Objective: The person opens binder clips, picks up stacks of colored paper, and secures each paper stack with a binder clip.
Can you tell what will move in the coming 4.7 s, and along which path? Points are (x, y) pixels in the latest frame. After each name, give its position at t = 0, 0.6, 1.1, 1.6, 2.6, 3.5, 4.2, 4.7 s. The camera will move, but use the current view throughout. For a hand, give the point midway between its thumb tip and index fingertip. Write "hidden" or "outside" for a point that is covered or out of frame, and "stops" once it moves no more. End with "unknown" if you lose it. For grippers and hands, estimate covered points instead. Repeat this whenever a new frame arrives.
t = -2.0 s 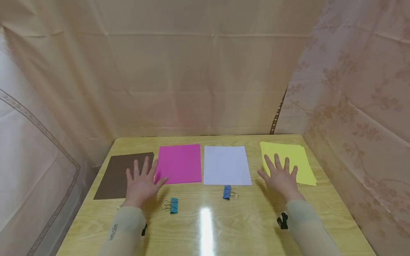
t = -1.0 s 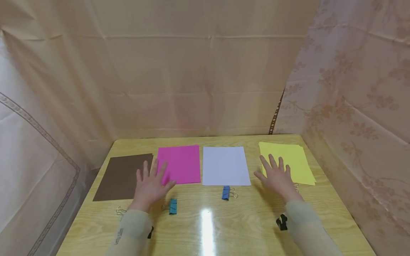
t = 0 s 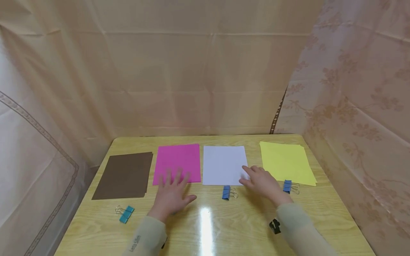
left hand: (193, 184) (203, 198) (205, 204) (205, 204) unknown
right hand: (242, 173) (234, 183) (231, 188) (234, 193) (235, 194) (236, 200) (237, 202) (236, 204)

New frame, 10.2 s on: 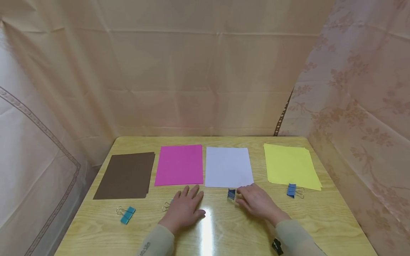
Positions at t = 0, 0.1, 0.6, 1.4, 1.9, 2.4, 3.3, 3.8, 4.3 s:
left hand: (204, 201) (202, 197) (180, 173) (166, 169) (170, 171) (168, 171) (167, 174) stops

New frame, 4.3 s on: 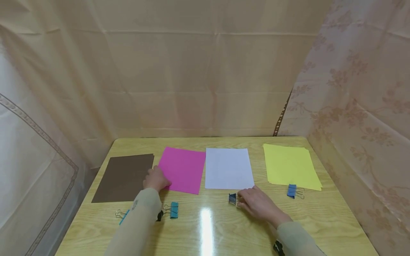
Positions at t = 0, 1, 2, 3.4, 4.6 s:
blue binder clip: (233, 198) (233, 198) (234, 195) (234, 178) (232, 164)
pink paper stack: (181, 170) (181, 171) (178, 165) (187, 163) (195, 172)
left hand: (164, 176) (157, 176) (157, 174) (165, 176) (172, 182)
right hand: (239, 201) (239, 200) (241, 198) (240, 182) (237, 169)

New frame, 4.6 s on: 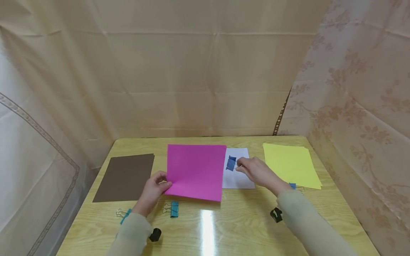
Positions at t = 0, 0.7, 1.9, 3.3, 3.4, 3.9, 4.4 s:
pink paper stack: (195, 171) (196, 174) (198, 177) stops

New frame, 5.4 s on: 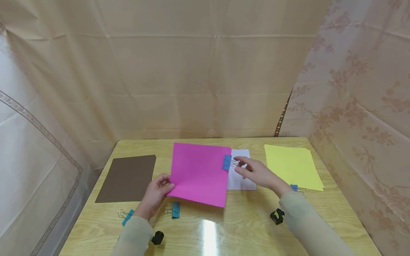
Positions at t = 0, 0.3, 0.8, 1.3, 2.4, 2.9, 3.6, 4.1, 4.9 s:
blue binder clip: (227, 162) (224, 159) (217, 153) (209, 150) (202, 155) stops
pink paper stack: (199, 174) (198, 171) (191, 165) (185, 161) (181, 164) (180, 169) stops
left hand: (175, 183) (174, 181) (168, 177) (163, 174) (159, 173) (158, 171) (162, 172) (170, 188) (171, 205)
right hand: (234, 164) (236, 163) (239, 168) (243, 170) (257, 174) (256, 177) (252, 180) (251, 185) (250, 188)

